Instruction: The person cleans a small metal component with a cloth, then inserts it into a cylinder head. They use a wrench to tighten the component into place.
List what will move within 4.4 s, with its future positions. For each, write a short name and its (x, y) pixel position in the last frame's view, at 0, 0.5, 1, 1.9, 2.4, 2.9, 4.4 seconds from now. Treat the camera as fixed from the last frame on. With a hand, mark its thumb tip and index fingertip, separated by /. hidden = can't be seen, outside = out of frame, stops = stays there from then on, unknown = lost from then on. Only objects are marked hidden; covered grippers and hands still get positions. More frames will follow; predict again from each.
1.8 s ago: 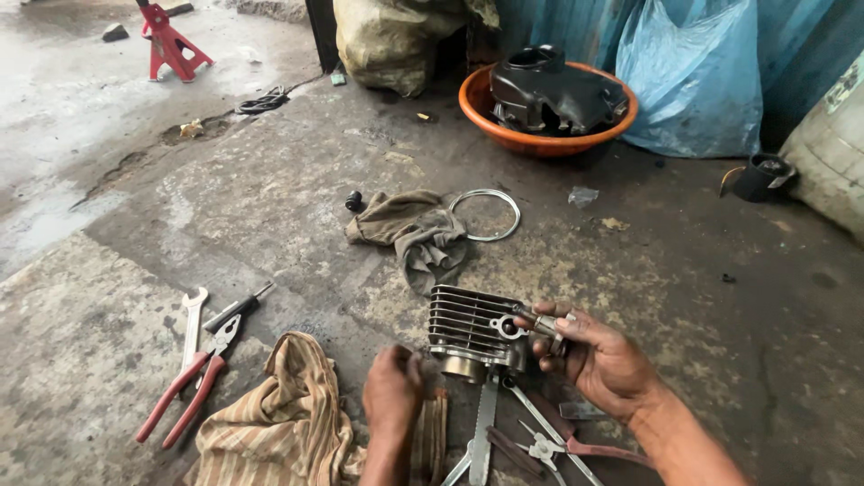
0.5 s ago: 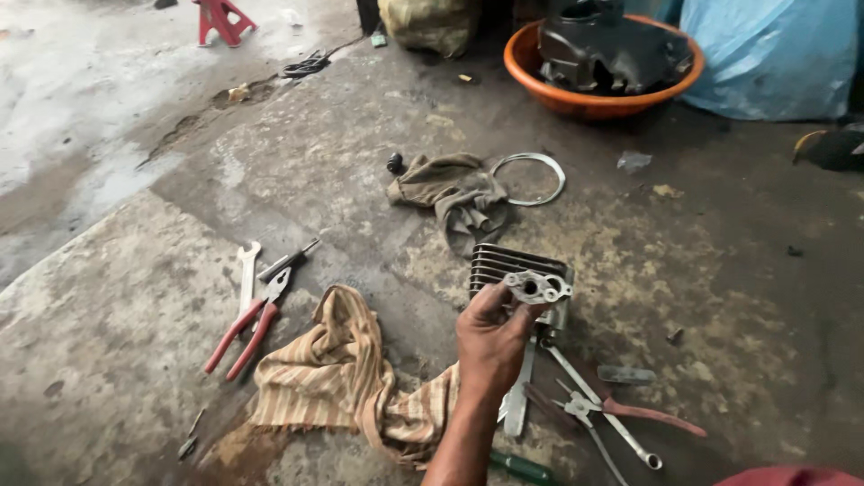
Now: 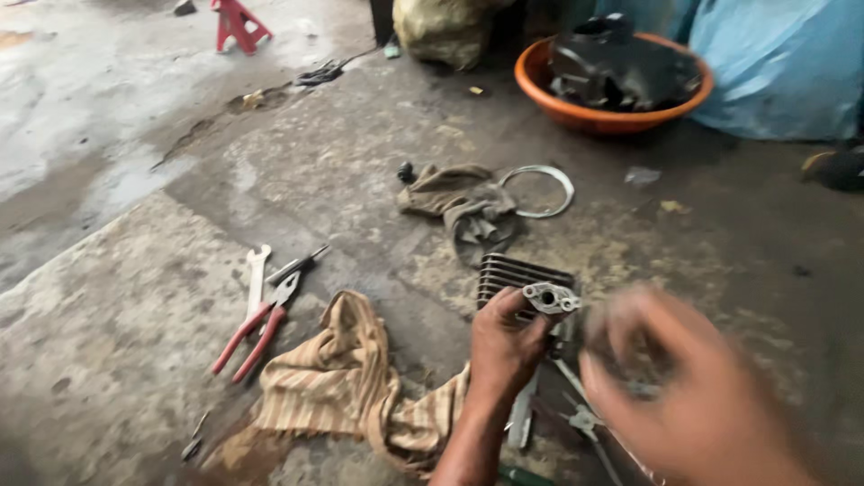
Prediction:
small metal flanged housing: (551, 298) (571, 289) (557, 290) (559, 291) (561, 294) (565, 300) (558, 295)
finned engine cylinder: (524, 286) (524, 286) (522, 305) (538, 295) (534, 297) (540, 306) (536, 301)
left hand: (555, 313)/(550, 298) (485, 270)/(469, 246) (488, 296)/(454, 274) (563, 317)/(549, 266) (568, 316)/(556, 280) stops
right hand: (567, 338)/(584, 292) (597, 286)/(589, 269) (575, 287)/(572, 276) (609, 273)/(611, 264) (590, 295)/(587, 287) (589, 296)/(581, 284) (582, 302)/(578, 293)

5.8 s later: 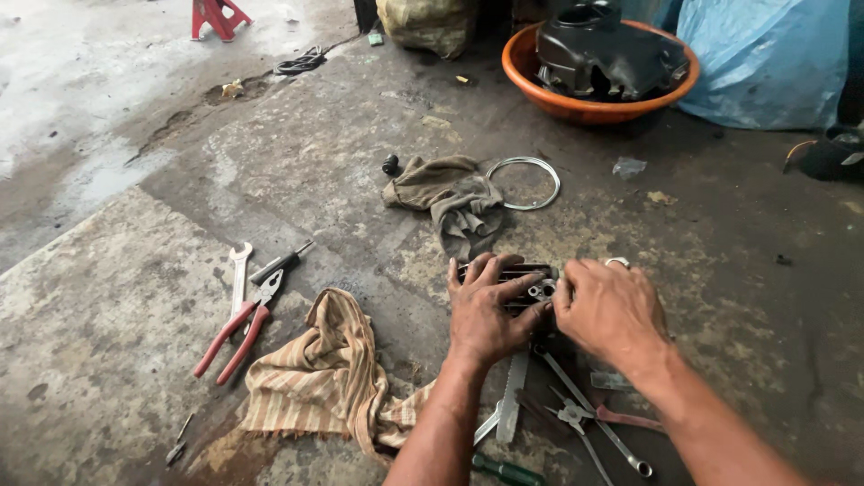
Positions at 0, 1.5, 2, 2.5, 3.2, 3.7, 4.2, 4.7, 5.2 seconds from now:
left hand: (547, 311)/(541, 278) (550, 310)/(539, 276) (545, 313)/(540, 276) (545, 309)/(543, 271) (540, 308)/(536, 278) (529, 310)/(535, 279) stops
right hand: (561, 281)/(576, 285) (592, 280)/(616, 304) (640, 302)/(659, 297) (552, 286)/(541, 273) (541, 293)/(537, 280) (520, 298)/(537, 274) (528, 293)/(533, 260) (527, 288)/(543, 277) (522, 289)/(544, 282)

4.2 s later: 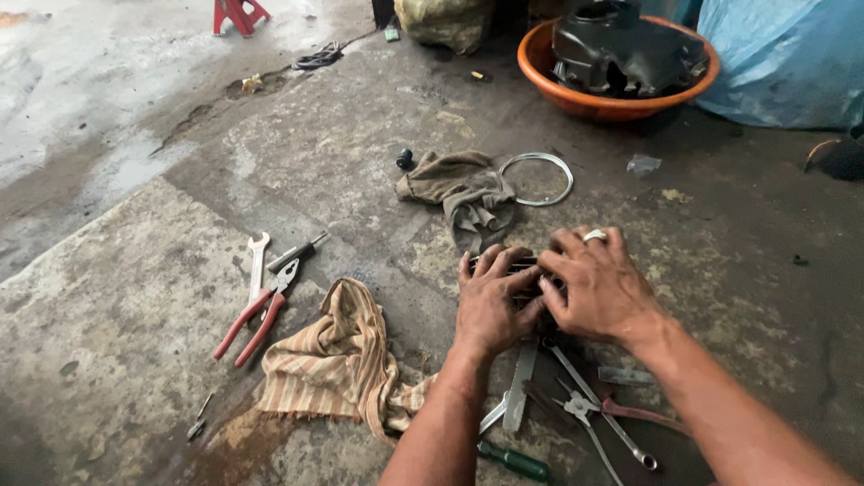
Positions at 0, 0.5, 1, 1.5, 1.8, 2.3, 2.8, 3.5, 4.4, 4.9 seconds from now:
long ring wrench: (599, 404) (599, 404) (599, 404) (599, 404) (599, 404) (599, 404) (599, 404) (599, 404) (676, 268) (663, 247)
left hand: (542, 302)/(542, 270) (543, 301)/(542, 275) (538, 304)/(543, 275) (543, 299)/(543, 273) (561, 299)/(543, 263) (553, 286)/(549, 273) (547, 289)/(547, 271) (559, 291)/(538, 261) (573, 299)/(558, 270) (576, 297)/(572, 276)
right hand: (536, 285)/(543, 253) (536, 280)/(552, 271) (531, 281)/(553, 275) (538, 282)/(553, 272) (594, 246)/(614, 256) (563, 271)/(586, 286) (564, 271)/(591, 291) (587, 339)/(592, 358) (695, 218)/(664, 221) (594, 282)/(580, 268)

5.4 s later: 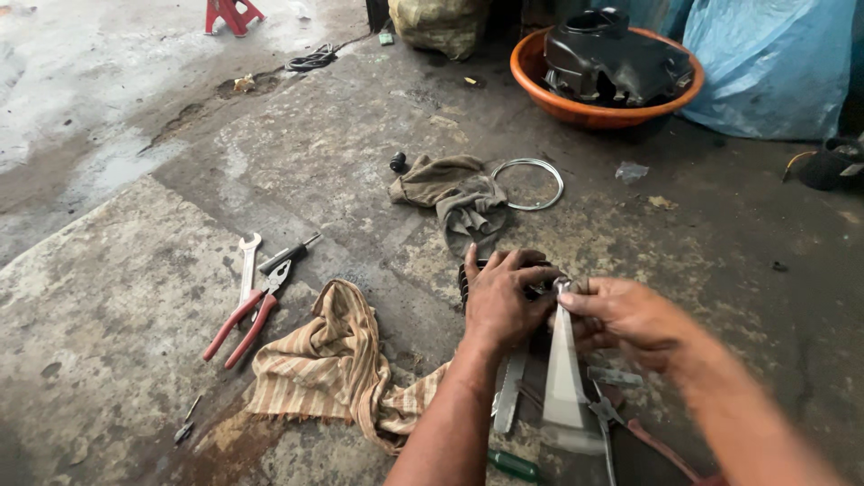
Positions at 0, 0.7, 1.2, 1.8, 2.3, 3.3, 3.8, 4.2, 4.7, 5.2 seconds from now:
long ring wrench: (564, 364) (631, 244) (636, 288) (620, 358) (650, 249) (645, 243) (551, 360) (665, 247) (640, 315) (672, 268)
right hand: (563, 299)/(559, 305) (596, 270)/(592, 269) (600, 275)/(587, 286) (560, 305)/(560, 317) (593, 273)/(595, 266) (589, 271)/(587, 262) (554, 304)/(546, 316) (586, 263)/(608, 260) (586, 286)/(591, 299) (614, 261)/(616, 270)

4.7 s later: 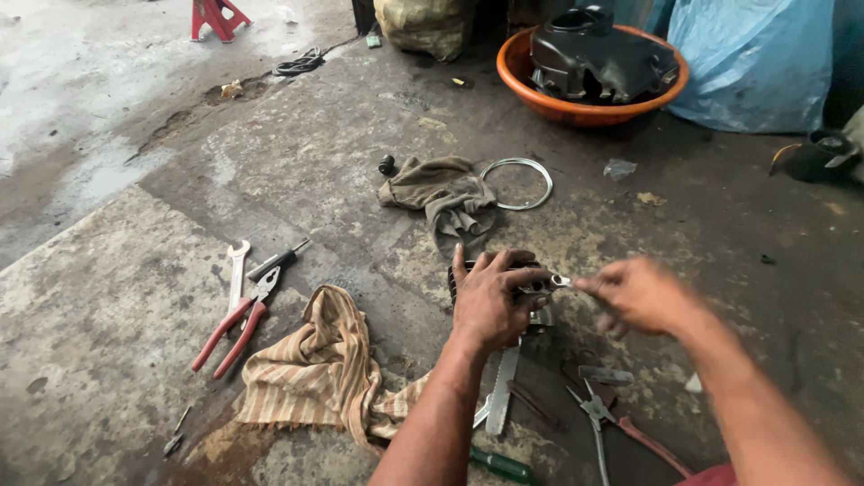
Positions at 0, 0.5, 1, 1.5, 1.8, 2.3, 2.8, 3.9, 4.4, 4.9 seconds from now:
long ring wrench: (624, 313) (655, 266) (625, 243) (624, 311) (620, 239) (562, 375) (625, 238) (613, 231) (564, 369) (619, 240)
right hand: (573, 286)/(578, 298) (599, 260)/(602, 268) (579, 272)/(577, 260) (572, 277)/(576, 289) (566, 270)/(579, 258) (540, 322)/(537, 327) (568, 269)/(586, 261) (570, 268)/(571, 256) (539, 321)/(533, 323) (574, 267)/(576, 259)

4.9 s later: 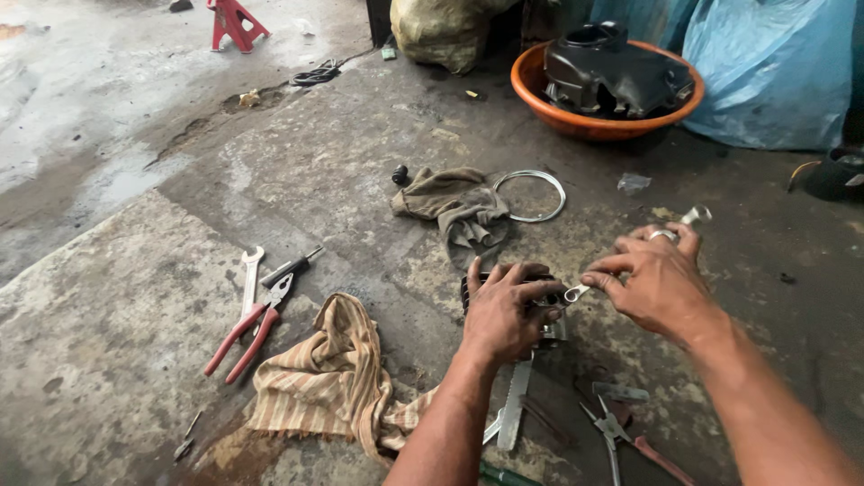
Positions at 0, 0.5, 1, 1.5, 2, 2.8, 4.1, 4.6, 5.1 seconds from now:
long ring wrench: (636, 255) (585, 380) (632, 252) (617, 366) (633, 255) (652, 268) (645, 274) (650, 298) (653, 286)
left hand: (556, 315)/(563, 288) (556, 316)/(562, 288) (559, 317)/(564, 289) (555, 315)/(555, 280) stops
right hand: (589, 281)/(591, 273) (568, 327)/(566, 336) (587, 285)/(595, 273) (585, 305)/(581, 318) (591, 283)/(606, 275) (599, 280)/(607, 277) (602, 287)/(601, 284) (602, 290)/(599, 293) (600, 291)/(608, 290)

